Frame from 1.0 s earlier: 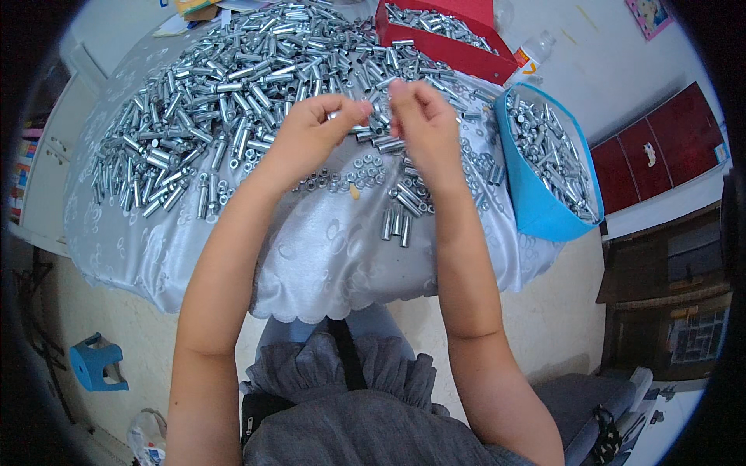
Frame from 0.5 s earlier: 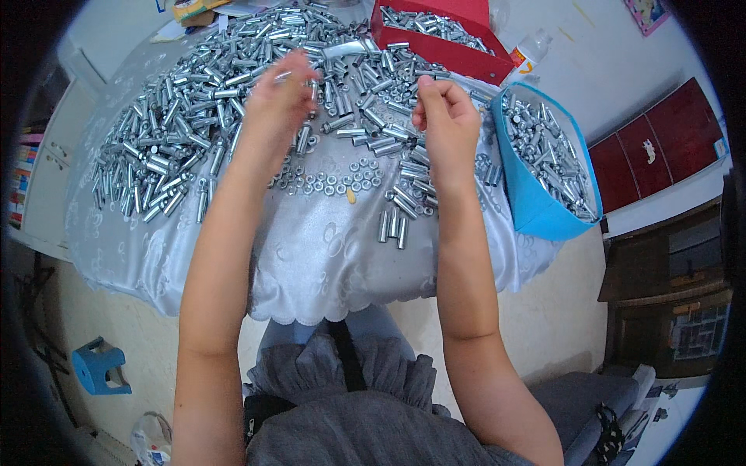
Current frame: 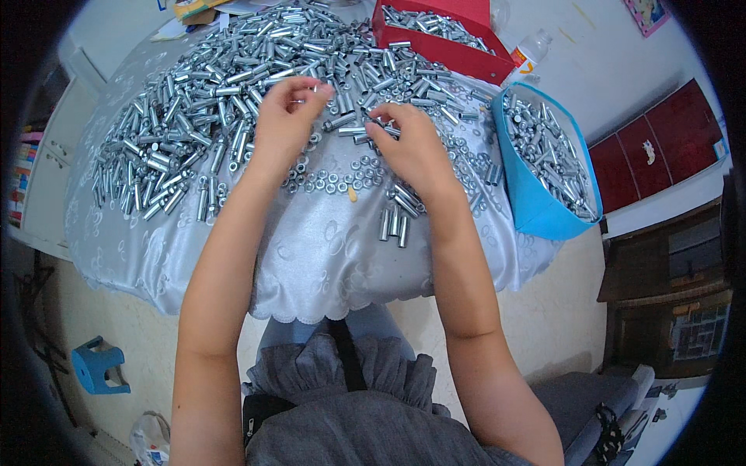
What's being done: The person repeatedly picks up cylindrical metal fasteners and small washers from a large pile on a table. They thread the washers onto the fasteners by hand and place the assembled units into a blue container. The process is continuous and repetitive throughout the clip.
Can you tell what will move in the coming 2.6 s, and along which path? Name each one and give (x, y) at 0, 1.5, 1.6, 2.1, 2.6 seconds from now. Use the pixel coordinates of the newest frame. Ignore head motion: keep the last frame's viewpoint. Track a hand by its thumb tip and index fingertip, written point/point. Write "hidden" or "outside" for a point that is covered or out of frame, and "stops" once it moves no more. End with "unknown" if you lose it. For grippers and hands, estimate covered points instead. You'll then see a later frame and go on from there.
thin metal bolt: (377, 120) (383, 84) (385, 82) (376, 75) (367, 67)
left hand: (328, 91)/(320, 86) (323, 102)/(319, 86) (323, 101)/(318, 85) (333, 108)/(328, 88) (337, 109)/(330, 81)
right hand: (376, 125)/(379, 118) (388, 89)/(388, 80) (381, 84)/(377, 79) (368, 79)/(381, 72) (362, 74)/(370, 68)

